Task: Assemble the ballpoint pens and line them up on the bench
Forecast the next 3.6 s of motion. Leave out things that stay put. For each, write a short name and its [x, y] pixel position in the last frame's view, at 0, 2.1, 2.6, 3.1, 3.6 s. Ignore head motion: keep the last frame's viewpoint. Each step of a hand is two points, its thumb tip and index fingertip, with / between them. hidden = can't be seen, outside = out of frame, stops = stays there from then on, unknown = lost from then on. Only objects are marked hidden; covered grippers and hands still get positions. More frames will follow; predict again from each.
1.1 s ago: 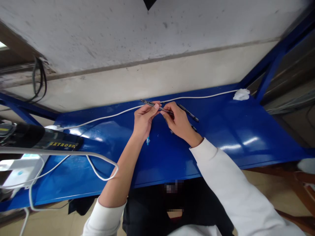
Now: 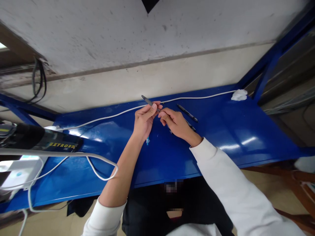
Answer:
black ballpoint pen with grey grip: [156, 107] [147, 106] [145, 106] [152, 108] [156, 109]
left hand: [157, 105]/[159, 104] [145, 100]/[155, 108] [143, 100]/[153, 106] [150, 101]/[155, 105] [152, 103]/[159, 106]

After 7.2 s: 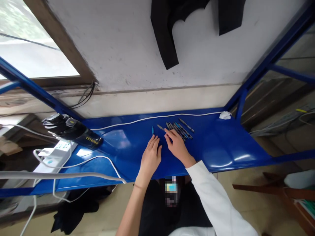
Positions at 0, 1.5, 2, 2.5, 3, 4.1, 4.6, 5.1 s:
black ballpoint pen with grey grip: [164, 130] [156, 136] stops
black ballpoint pen with grey grip: hidden [170, 125] [169, 126] [157, 123] stops
left hand: [160, 146]/[161, 138] [160, 145]/[159, 138] [162, 119]/[163, 117] [152, 118]/[153, 116] [153, 118]/[154, 118] [156, 120]/[155, 118] [158, 121]/[154, 123] [158, 121]/[154, 125]
right hand: [166, 136]/[162, 130] [177, 132]/[177, 131] [175, 133]/[172, 130] [159, 125]/[158, 129] [158, 127]/[158, 129] [160, 125]/[159, 128] [157, 127]/[159, 128] [157, 127]/[159, 127]

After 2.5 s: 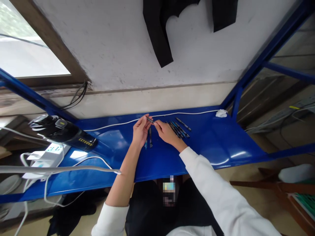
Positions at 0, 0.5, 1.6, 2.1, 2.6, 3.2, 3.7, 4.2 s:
black ballpoint pen with grey grip: [153, 123] [153, 124] [155, 122] [154, 123] [153, 124] [154, 122] [152, 122] [146, 119]
left hand: [147, 117]/[149, 116] [149, 118]/[150, 118] [152, 119]/[151, 117] [154, 120]/[151, 122] [154, 120]/[151, 124] [154, 119]/[154, 119] [153, 119]/[151, 122] [142, 116]/[144, 116]

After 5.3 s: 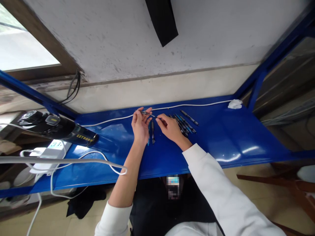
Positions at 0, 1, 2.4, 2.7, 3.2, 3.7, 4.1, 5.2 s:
black ballpoint pen with grey grip: [146, 113] [145, 113] [140, 114] [140, 113] [141, 113] [140, 111] [139, 112] [137, 112]
left hand: [139, 109]/[143, 109] [147, 111]/[144, 109] [141, 111]/[140, 111] [144, 112]/[141, 109] [146, 111]/[143, 108] [146, 111]/[142, 107] [145, 111]/[141, 107] [142, 111]/[139, 108]

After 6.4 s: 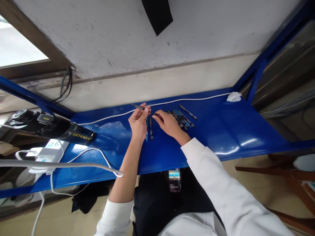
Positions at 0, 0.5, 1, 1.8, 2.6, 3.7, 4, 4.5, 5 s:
black ballpoint pen with grey grip: [141, 108] [144, 109] [149, 111] [155, 113] stops
left hand: [149, 109]/[145, 104] [151, 109]/[149, 106] [153, 111]/[151, 109] [160, 113]/[158, 112] [158, 113]/[157, 111] [157, 111]/[155, 111] [158, 112]/[156, 110] stops
right hand: [152, 117]/[155, 117] [155, 116]/[159, 117] [154, 116]/[156, 117] [157, 115]/[160, 118] [156, 116]/[157, 119] [156, 115]/[157, 117] [156, 116]/[159, 116] stops

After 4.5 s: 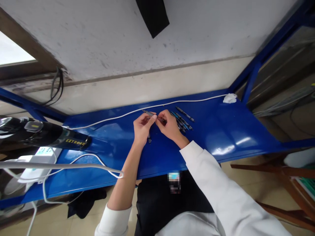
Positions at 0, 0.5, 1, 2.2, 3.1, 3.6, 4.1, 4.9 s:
left hand: [158, 116]/[156, 115] [156, 116]/[155, 115] [156, 116]/[154, 116] [153, 114]/[153, 113] [151, 114]/[152, 113] stops
right hand: [155, 119]/[160, 120] [155, 120]/[159, 120] [154, 120]/[158, 121] [152, 120]/[152, 121] [153, 119]/[155, 120] stops

